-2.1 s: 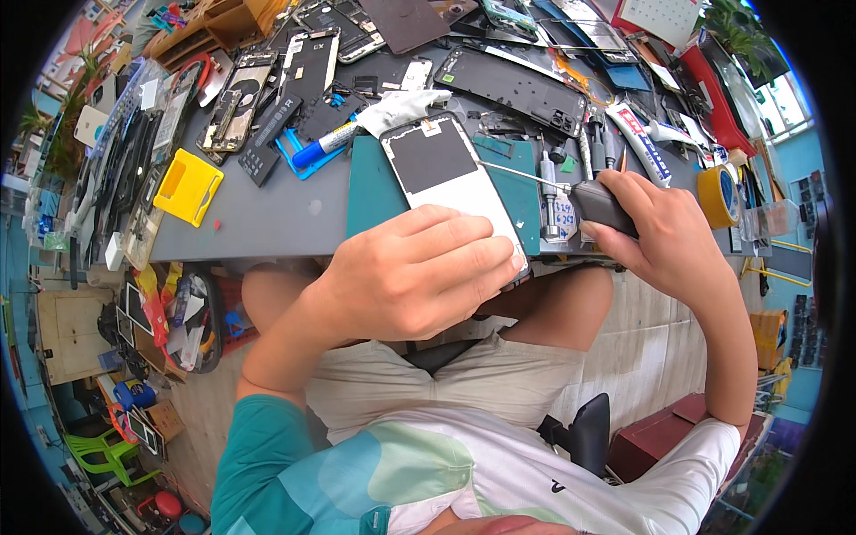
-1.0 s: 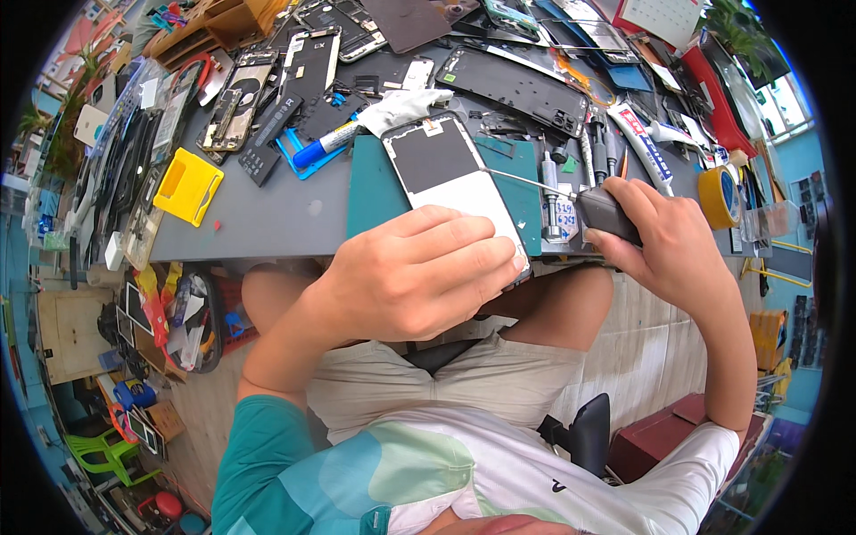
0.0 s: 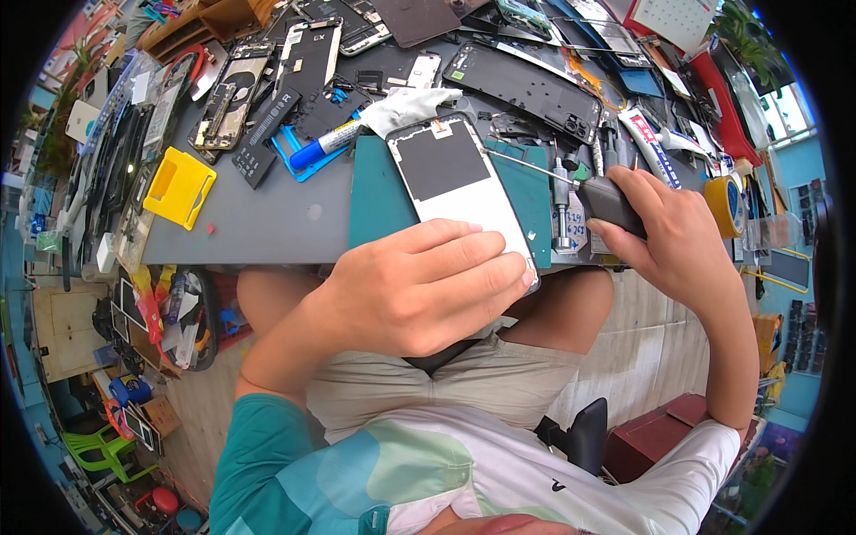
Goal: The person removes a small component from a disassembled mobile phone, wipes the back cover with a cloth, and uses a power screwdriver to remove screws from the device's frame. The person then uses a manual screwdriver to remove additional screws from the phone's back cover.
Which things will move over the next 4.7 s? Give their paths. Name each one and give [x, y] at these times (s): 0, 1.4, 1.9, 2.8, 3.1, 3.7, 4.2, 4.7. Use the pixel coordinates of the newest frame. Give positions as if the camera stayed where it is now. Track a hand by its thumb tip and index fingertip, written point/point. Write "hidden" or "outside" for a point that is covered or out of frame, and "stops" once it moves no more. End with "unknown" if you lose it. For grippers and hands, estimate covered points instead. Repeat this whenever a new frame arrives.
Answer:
black power screwdriver with thin metal shaft: [617, 206] [617, 206] [612, 192] [606, 180] [608, 183] [611, 203] [615, 214] [661, 229]
right hand: [599, 230]/[614, 178] [601, 230]/[615, 178] [596, 214]/[608, 163] [590, 202]/[602, 151] [594, 208]/[603, 155] [595, 224]/[610, 174] [597, 236]/[613, 186] [640, 246]/[659, 203]

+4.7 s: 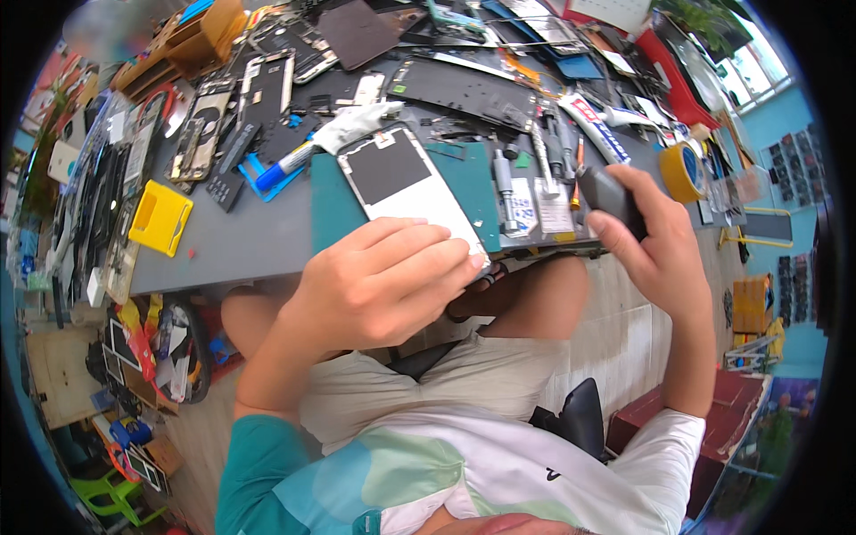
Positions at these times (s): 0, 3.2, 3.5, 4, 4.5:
black power screwdriver with thin metal shaft: [614, 201] [661, 195] stops
crumpled white cloth: [353, 124] [353, 124] [353, 124] [353, 124] [349, 100]
right hand: [592, 219]/[608, 176] [692, 183]/[692, 171] [713, 191]/[706, 181] [713, 189]/[700, 183] [727, 197]/[709, 180]

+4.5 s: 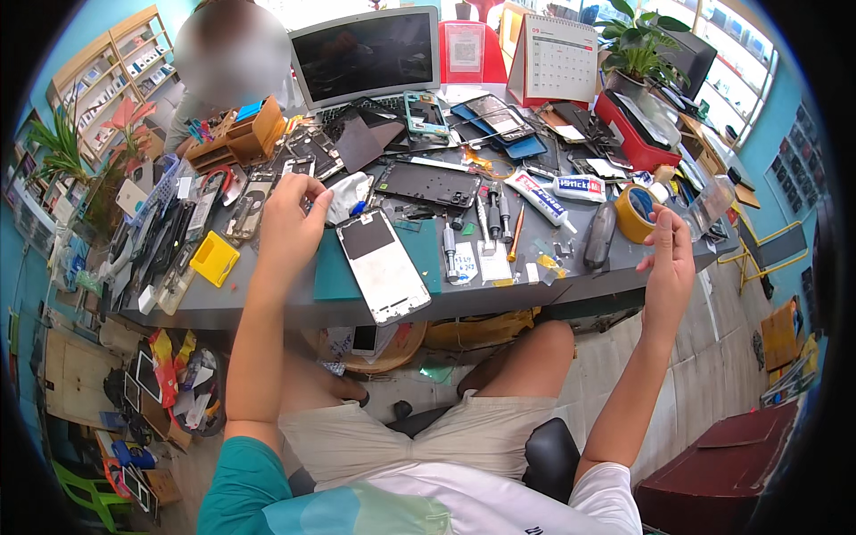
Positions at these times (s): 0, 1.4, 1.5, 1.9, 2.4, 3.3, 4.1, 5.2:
phone screen frame with silver and black back: [383, 265] [383, 265] [383, 265] [384, 264] [384, 264] [392, 310] [401, 324] [378, 334]
crumpled white cloth: [346, 195] [437, 365] [442, 363] [484, 346] [550, 242] [540, 240] stops
left hand: [327, 194]/[317, 195] [405, 358]/[407, 344] [405, 342]/[408, 326] [412, 314]/[421, 304] [402, 304]/[415, 292] [353, 322]/[380, 303] [348, 338]/[402, 292] [339, 308]/[399, 286]
right hand: [664, 212]/[653, 207] [442, 369]/[444, 357] [441, 367]/[447, 356] [465, 345]/[478, 335] [539, 253]/[556, 221] [460, 353]/[478, 246] [428, 370]/[446, 278] [598, 214]/[629, 197]

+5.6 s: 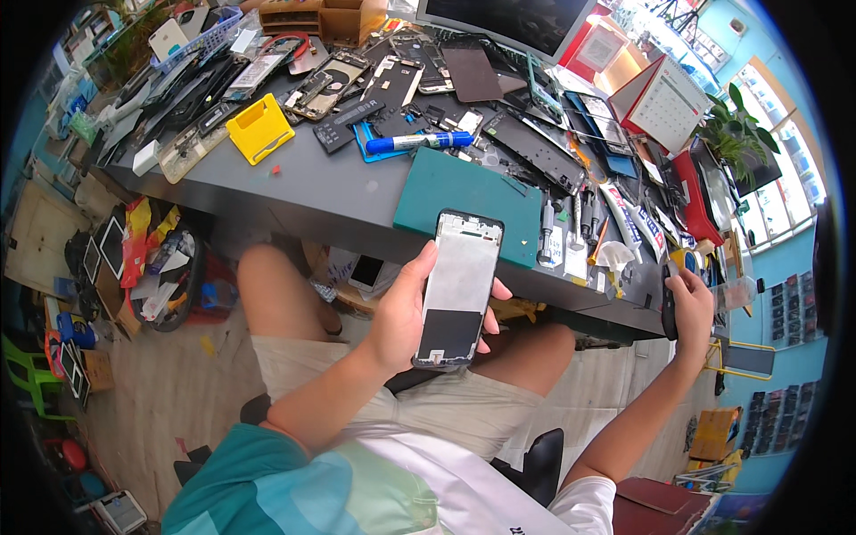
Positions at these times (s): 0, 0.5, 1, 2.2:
phone screen frame with silver and black back: [457, 288] [452, 288] [436, 259] [433, 236]
black power screwdriver with thin metal shaft: [670, 302] [696, 340] [623, 355] [597, 307]
left hand: [426, 241]/[493, 252] [419, 237]/[484, 251] [457, 199]/[482, 257] [487, 194]/[477, 250]
right hand: [671, 281]/[679, 269] [696, 326]/[699, 304] [607, 372]/[624, 326] [589, 326]/[595, 271]

